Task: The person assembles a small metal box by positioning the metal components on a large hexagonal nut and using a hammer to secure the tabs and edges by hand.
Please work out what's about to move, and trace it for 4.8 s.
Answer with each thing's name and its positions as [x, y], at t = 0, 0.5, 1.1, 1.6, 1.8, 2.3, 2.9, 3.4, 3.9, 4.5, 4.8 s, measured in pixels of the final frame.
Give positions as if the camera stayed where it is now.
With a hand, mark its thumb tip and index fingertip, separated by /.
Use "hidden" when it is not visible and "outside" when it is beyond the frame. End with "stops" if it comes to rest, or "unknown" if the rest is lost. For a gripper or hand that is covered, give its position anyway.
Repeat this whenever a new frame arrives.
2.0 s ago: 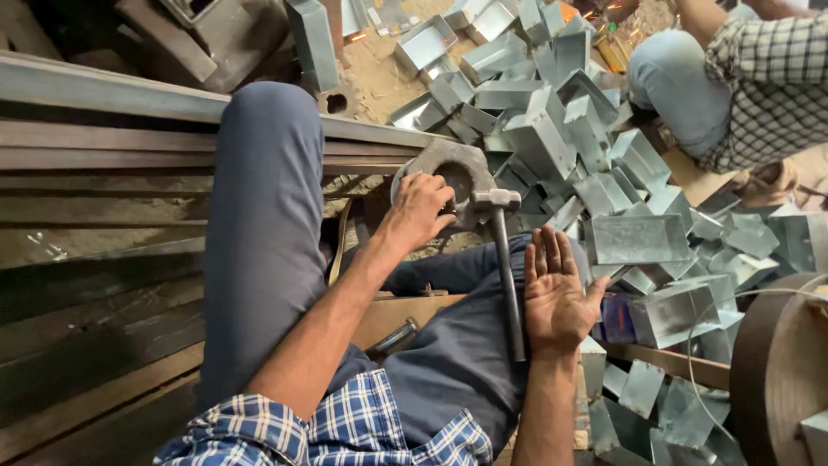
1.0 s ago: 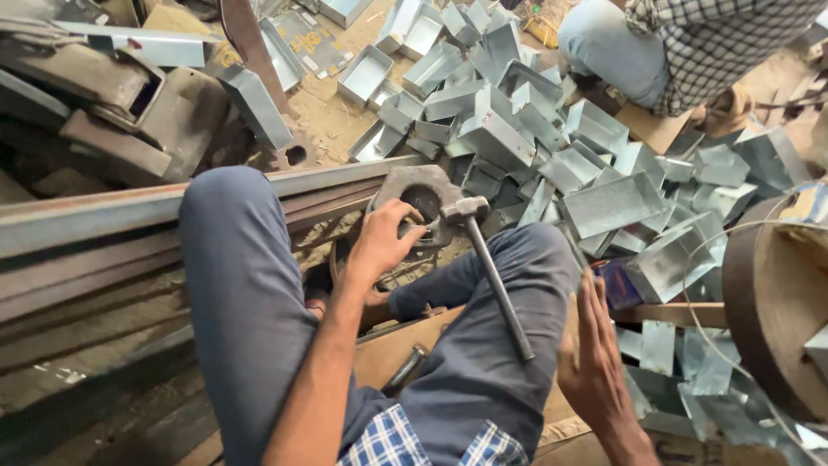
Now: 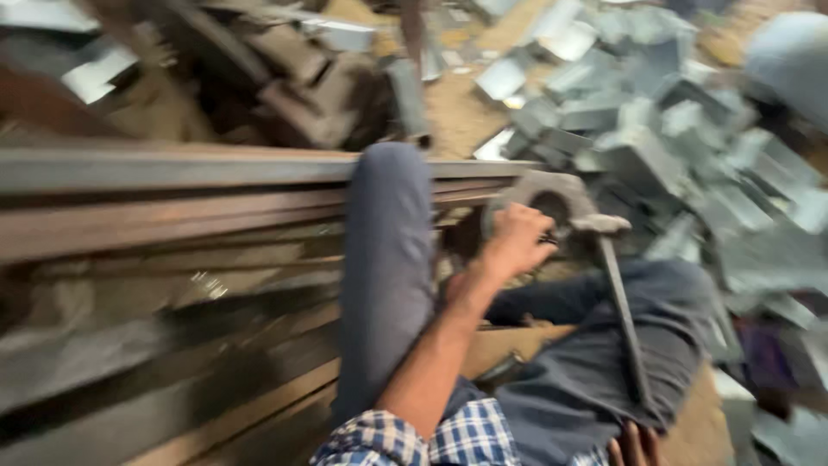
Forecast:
large steel bolt: [498, 370] [498, 370] [498, 370] [498, 370] [498, 370] [498, 370] [498, 370] [498, 370] [498, 370] [503, 351] [505, 342]
left hand: [551, 250]/[546, 229] [544, 250]/[541, 227] [543, 250]/[541, 229] [544, 249]/[541, 228] [544, 248]/[541, 227] [544, 248]/[541, 226] [533, 231]/[521, 180] [530, 224]/[501, 178] [535, 227]/[502, 176] [516, 360]/[520, 343] [502, 365]/[502, 359]
right hand: [559, 423]/[564, 379] [590, 395]/[607, 358] [593, 393]/[612, 360] [601, 379]/[621, 351] [604, 400]/[615, 366] [618, 368]/[608, 345] [617, 246]/[617, 222] [598, 243]/[579, 262] [596, 251]/[577, 256] stops

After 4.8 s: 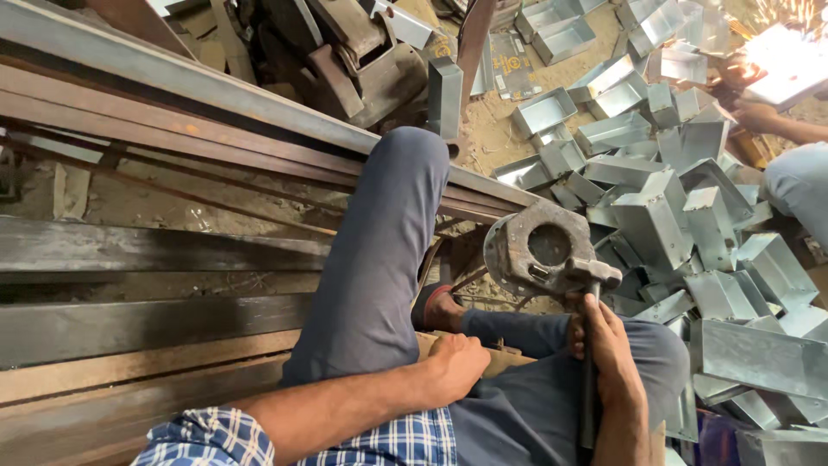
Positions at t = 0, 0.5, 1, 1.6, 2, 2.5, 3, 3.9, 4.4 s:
steel hammer: [590, 344] [588, 342] [586, 341] [585, 340] [588, 339] [586, 338] [598, 340] [599, 387] outside
large steel bolt: [477, 351] [486, 339] [515, 263] [534, 284] [540, 290] [542, 298] [563, 311] [563, 304] [554, 301]
left hand: [468, 376]/[470, 371] [474, 355]/[462, 344] [526, 274]/[529, 261] [542, 289]/[550, 272] [538, 297]/[557, 276] [533, 301]/[559, 286] [556, 314]/[572, 297] [549, 311]/[568, 292] [542, 307]/[562, 290]
right hand: [587, 297]/[567, 299] [588, 298]/[572, 308] [588, 300]/[569, 301] [587, 298]/[566, 298] [589, 298]/[568, 299] [585, 297]/[566, 298] [601, 298]/[583, 311] [586, 387]/[612, 380] [594, 437]/[621, 425]

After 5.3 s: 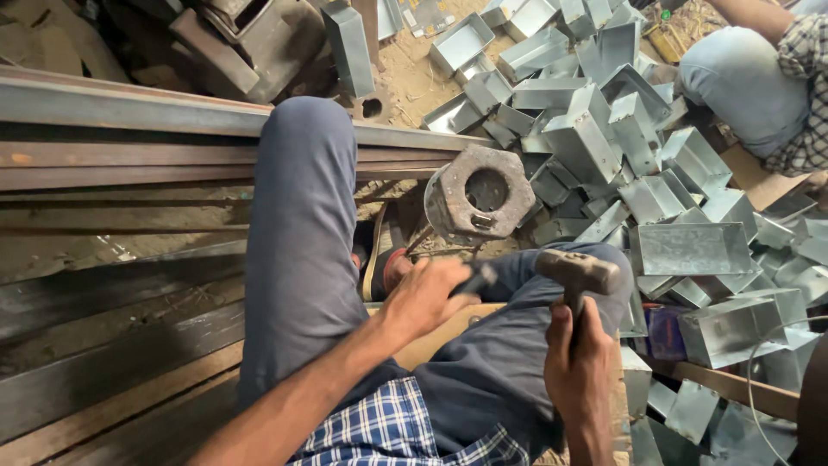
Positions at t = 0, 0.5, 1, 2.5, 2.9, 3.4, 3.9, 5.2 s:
steel hammer: [574, 317] [557, 320] [561, 310] [554, 313] [552, 317] [539, 327] [533, 271] [530, 252]
large steel bolt: [474, 281] hidden hidden [413, 357] stops
left hand: [473, 301]/[467, 280] [492, 258]/[490, 225] [494, 228]/[491, 213] [480, 221]/[487, 210] [479, 225]/[483, 210] [478, 229]/[479, 208] [482, 244]/[479, 212] [476, 238]/[469, 208]
right hand: [560, 312]/[562, 313] [548, 292]/[540, 310] [555, 290]/[539, 296] [547, 291]/[531, 298] [546, 295]/[531, 302] [538, 292]/[524, 300] [523, 252]/[525, 249] [521, 222]/[524, 229]

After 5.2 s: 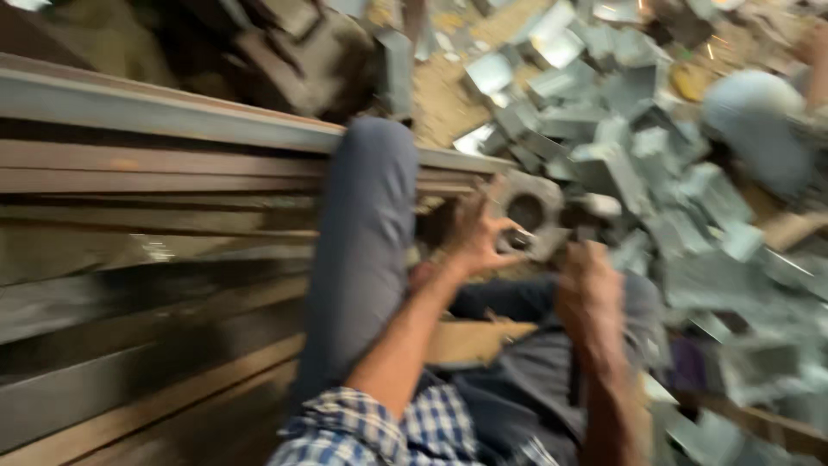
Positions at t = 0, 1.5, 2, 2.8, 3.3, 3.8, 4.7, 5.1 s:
steel hammer: [582, 274] [586, 262] [606, 265] [561, 275] [628, 358] [615, 338] [613, 328] [630, 283]
small metal tab: [521, 239] [523, 237] [523, 237] [523, 237] [539, 233] [553, 180] [546, 171] [556, 175]
left hand: [519, 255]/[515, 225] [520, 262]/[492, 183] [522, 259]/[493, 179] [523, 261]/[497, 185] [548, 239]/[545, 228] [553, 190]/[551, 178] [551, 189]/[545, 175] [526, 213]/[547, 179]
right hand: [577, 244]/[577, 252] [576, 233]/[582, 246] [593, 229]/[601, 239] [535, 250]/[548, 257] [625, 333]/[609, 344] [614, 332]/[599, 338] [624, 319]/[602, 327] [617, 249]/[618, 271]

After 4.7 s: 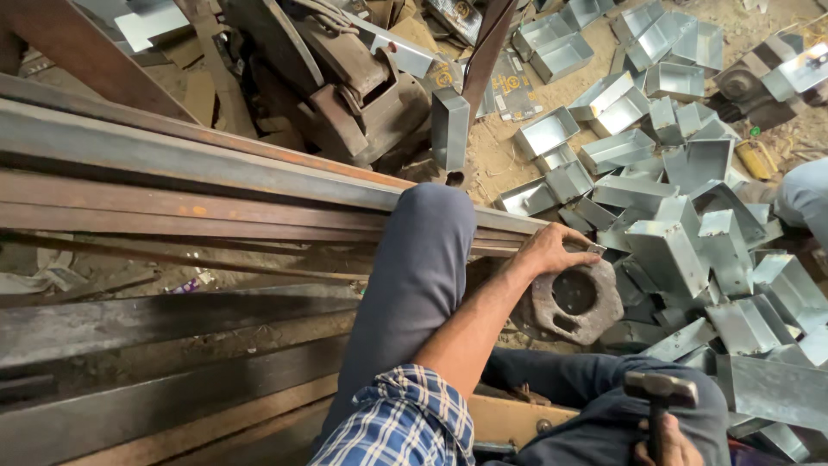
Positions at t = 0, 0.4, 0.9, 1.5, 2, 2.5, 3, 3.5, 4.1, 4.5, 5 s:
steel hammer: [657, 421] [684, 385] [664, 291] [714, 244] [662, 294] [687, 284] [682, 299] [729, 255] [658, 305] [648, 322] [645, 307]
small metal tab: [594, 249] [604, 254] [602, 257] [599, 252] [592, 248] [602, 264] [607, 257] [605, 259] [605, 267] [602, 265] [590, 272]
left hand: [597, 264]/[591, 247] [568, 285]/[593, 252] [569, 286]/[591, 250] [565, 282]/[590, 249] [578, 284]/[597, 246] [572, 295]/[599, 263] [580, 298]/[604, 263] [566, 288]/[594, 260] [562, 291]/[590, 264] stops
right hand: [671, 412]/[644, 417] [669, 346]/[670, 369] [643, 252]/[651, 265] [676, 219]/[677, 238] [667, 253]/[666, 233] [678, 267]/[681, 292] [661, 277]/[671, 302] [708, 232]/[700, 255] [636, 262]/[643, 265] [664, 273]/[678, 271] [637, 280]/[638, 281]

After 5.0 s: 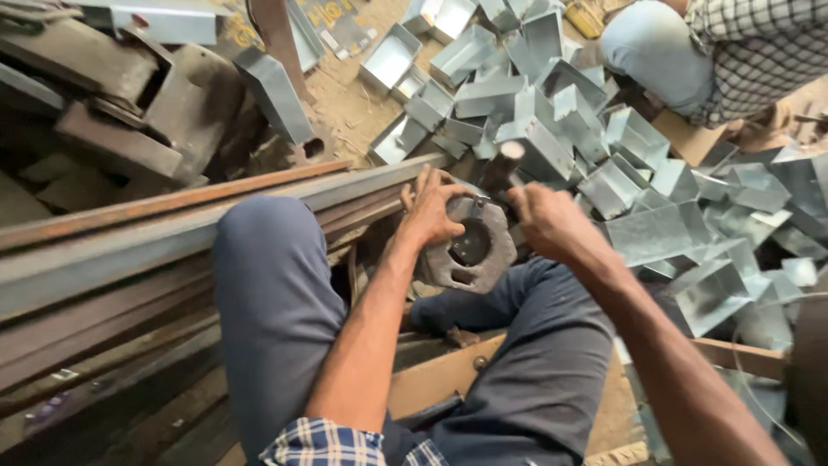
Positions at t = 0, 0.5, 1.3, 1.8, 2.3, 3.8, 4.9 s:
steel hammer: [537, 217] [563, 204] [544, 209] [584, 210] [611, 196] [607, 349] [613, 290]
small metal tab: [477, 202] [485, 198] [485, 191] [493, 205] [498, 212] [465, 191] [466, 192]
left hand: [461, 227]/[478, 191] [464, 230]/[478, 193] [468, 231]/[481, 192] [474, 227]/[489, 191] [473, 232]/[484, 191] [463, 213]/[451, 184] [471, 200]/[465, 188]
right hand: [521, 194]/[523, 193] [545, 177]/[545, 190] [532, 190]/[537, 193] [561, 181]/[564, 196] [604, 204]/[587, 187] [621, 316]/[593, 330] [625, 279]/[601, 298]

